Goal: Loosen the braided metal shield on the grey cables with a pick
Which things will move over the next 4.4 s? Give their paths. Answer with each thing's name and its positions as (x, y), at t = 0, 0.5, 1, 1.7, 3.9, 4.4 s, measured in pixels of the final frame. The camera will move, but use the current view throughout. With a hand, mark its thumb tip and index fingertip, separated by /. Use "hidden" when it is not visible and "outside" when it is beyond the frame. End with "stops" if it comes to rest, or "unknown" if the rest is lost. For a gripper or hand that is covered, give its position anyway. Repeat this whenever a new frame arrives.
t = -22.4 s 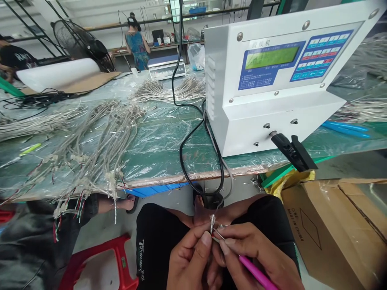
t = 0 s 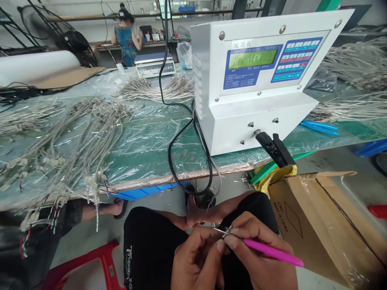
pink-handled pick: (269, 251) (258, 266) (286, 253) (271, 265) (244, 261) (248, 265)
grey braided cable: (222, 246) (218, 245) (221, 249) (226, 255) (206, 238) (208, 243)
right hand: (225, 235)/(235, 248) (227, 237)/(232, 249) (242, 224)/(248, 232) (233, 235)/(238, 246) (217, 234)/(219, 247) (219, 235)/(221, 250)

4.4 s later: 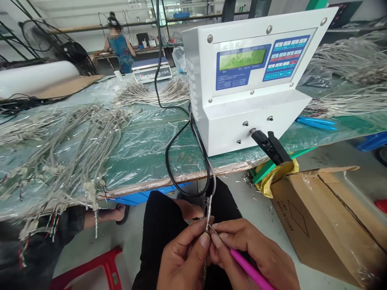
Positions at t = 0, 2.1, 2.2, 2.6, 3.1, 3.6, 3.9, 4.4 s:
pink-handled pick: (247, 267) (268, 240) (273, 245) (267, 251) (271, 249) (270, 236) (272, 243) (264, 240)
grey braided cable: (206, 246) (217, 232) (220, 231) (225, 230) (228, 226) (225, 234) (221, 235) (227, 230)
right hand: (217, 237)/(220, 251) (233, 212)/(236, 219) (236, 215)/(239, 223) (235, 224)/(239, 232) (236, 223)/(240, 230) (238, 215)/(241, 220) (243, 210)/(237, 201) (231, 212)/(233, 228)

